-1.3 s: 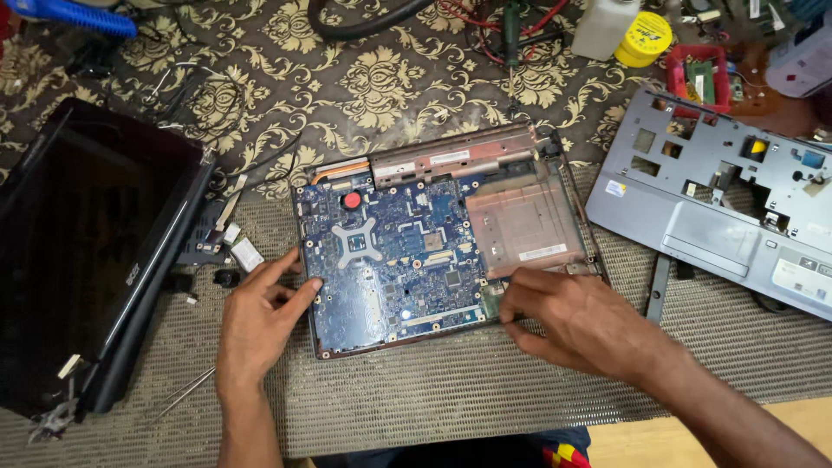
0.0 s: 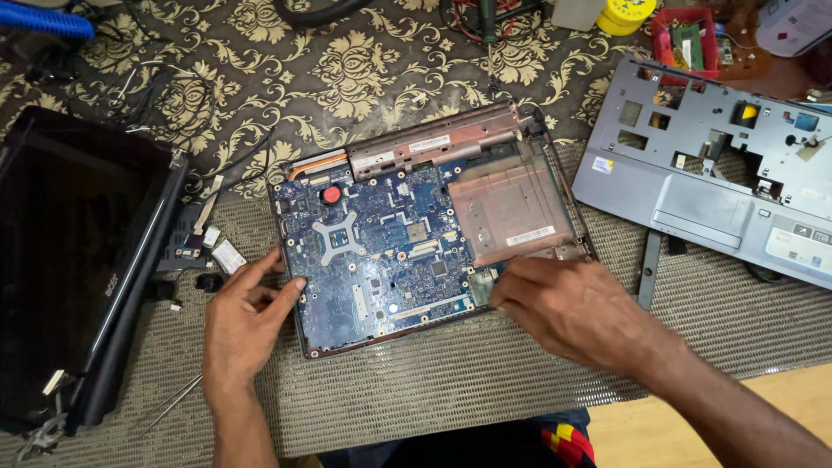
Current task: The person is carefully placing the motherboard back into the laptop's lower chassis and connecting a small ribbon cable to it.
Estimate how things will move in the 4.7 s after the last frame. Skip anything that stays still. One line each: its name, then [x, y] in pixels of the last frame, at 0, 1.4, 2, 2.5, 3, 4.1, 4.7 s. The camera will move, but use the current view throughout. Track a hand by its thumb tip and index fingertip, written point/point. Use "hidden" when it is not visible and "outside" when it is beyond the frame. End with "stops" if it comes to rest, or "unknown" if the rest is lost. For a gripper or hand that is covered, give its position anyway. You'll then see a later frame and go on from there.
left hand: [300, 290]/[276, 249] [464, 318]/[484, 260] [451, 333]/[476, 263] [470, 334]/[471, 271] [476, 327]/[476, 267] [472, 335]/[473, 266] [483, 331]/[475, 267]
right hand: [500, 305]/[503, 305] [495, 316]/[504, 308] [504, 311]/[505, 303] [502, 309]/[508, 303] [507, 307]/[510, 303] [496, 313]/[500, 305] [520, 309]/[524, 301]

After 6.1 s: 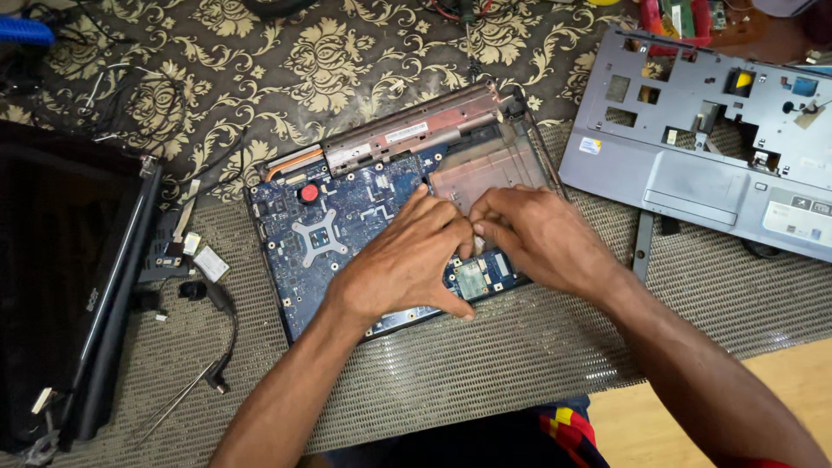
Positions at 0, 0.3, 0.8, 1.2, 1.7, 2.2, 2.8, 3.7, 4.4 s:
small piece of yellowish tape: [478, 244] [476, 244] [472, 245] [479, 251] [464, 256] [466, 265] [462, 261] [469, 255] [471, 253]
left hand: [474, 320]/[462, 257] [478, 324]/[462, 258] [479, 314]/[458, 263] [473, 311]/[457, 263] [430, 270]/[440, 245] [459, 277]/[460, 258] [449, 271]/[458, 256] [460, 257]/[463, 252] [472, 263]/[472, 223]
right hand: [482, 233]/[484, 233] [479, 234]/[482, 234] [472, 237]/[471, 240] [500, 252]/[490, 251] [498, 264]/[487, 262] [486, 268]/[477, 261] [503, 247]/[495, 243] [481, 255]/[494, 258] [485, 259]/[483, 244]

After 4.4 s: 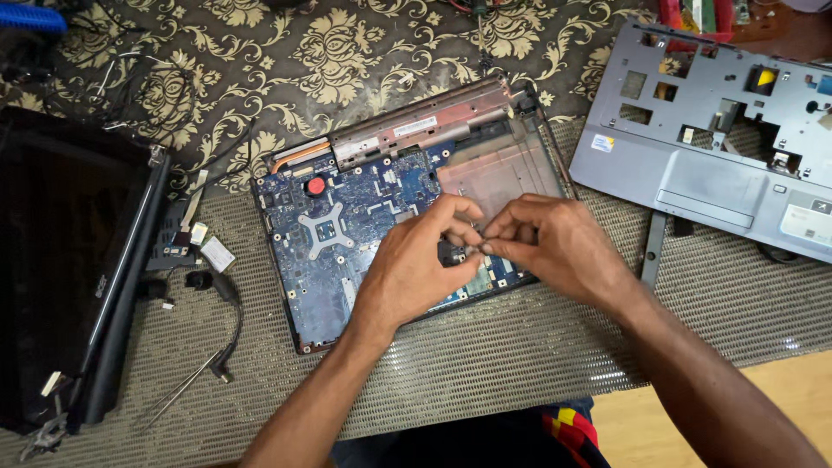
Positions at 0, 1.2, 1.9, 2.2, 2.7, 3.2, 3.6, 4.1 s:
small piece of yellowish tape: [477, 250] hidden [489, 247] [484, 246] [481, 242] [485, 238] [328, 292] [233, 342]
left hand: [478, 260]/[479, 219] [475, 254]/[489, 217] [490, 261]/[486, 246] [476, 250]/[483, 253] [472, 243]/[472, 248] [477, 230]/[479, 235] [316, 301]/[317, 279] [240, 356]/[228, 343]
right hand: [492, 256]/[490, 241] [496, 260]/[490, 249] [497, 257]/[500, 251] [495, 261]/[499, 254] [498, 262]/[509, 260] [501, 274]/[508, 271] [554, 240]/[558, 226] [544, 250]/[543, 243]

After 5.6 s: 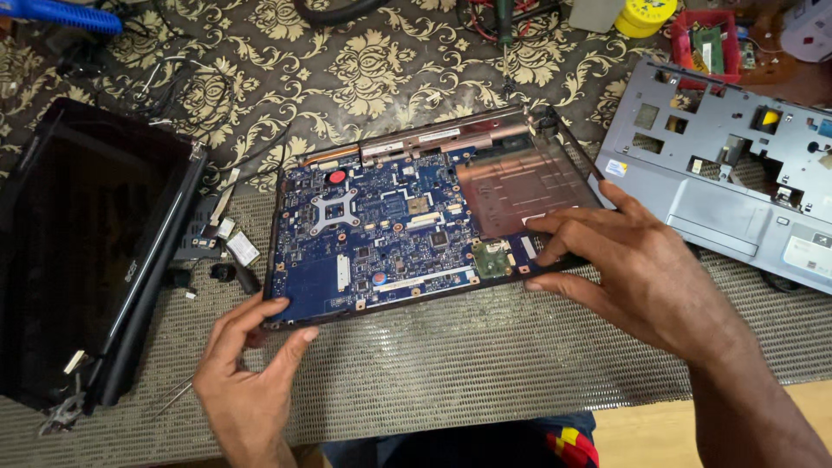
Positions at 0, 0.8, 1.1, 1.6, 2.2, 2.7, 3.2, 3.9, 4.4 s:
laptop lower chassis with blue motherboard: [437, 218] [437, 227] [435, 233] [430, 235] [432, 226] [432, 220] [429, 225] [439, 226] [441, 233]
left hand: [315, 332]/[280, 303] [303, 344]/[248, 287] [297, 329]/[284, 281] [312, 329]/[277, 285] [313, 323]/[284, 297] [306, 318]/[285, 297] [304, 315]/[287, 295] [302, 294]/[287, 268] [290, 322]/[265, 282]
right hand: [537, 295]/[549, 262] [530, 308]/[544, 275] [511, 335]/[523, 302] [497, 314]/[486, 300] [478, 270]/[476, 272] [481, 261]/[478, 265] [490, 291]/[473, 270] [508, 303]/[505, 252] [488, 320]/[506, 285]

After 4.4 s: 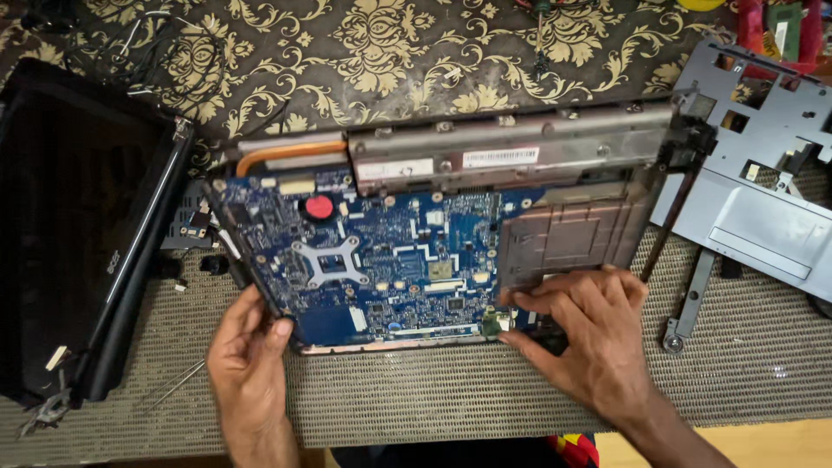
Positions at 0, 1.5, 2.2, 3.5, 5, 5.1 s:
left hand: [285, 329]/[257, 282] [297, 304]/[279, 265] [298, 302]/[277, 263] [491, 290]/[475, 305] [485, 299]/[492, 293] [485, 298]/[492, 292]
right hand: [501, 335]/[524, 300] [498, 312]/[490, 304] [509, 291]/[510, 289] [504, 295]/[492, 283] [503, 276]/[498, 281] [508, 277]/[502, 281]

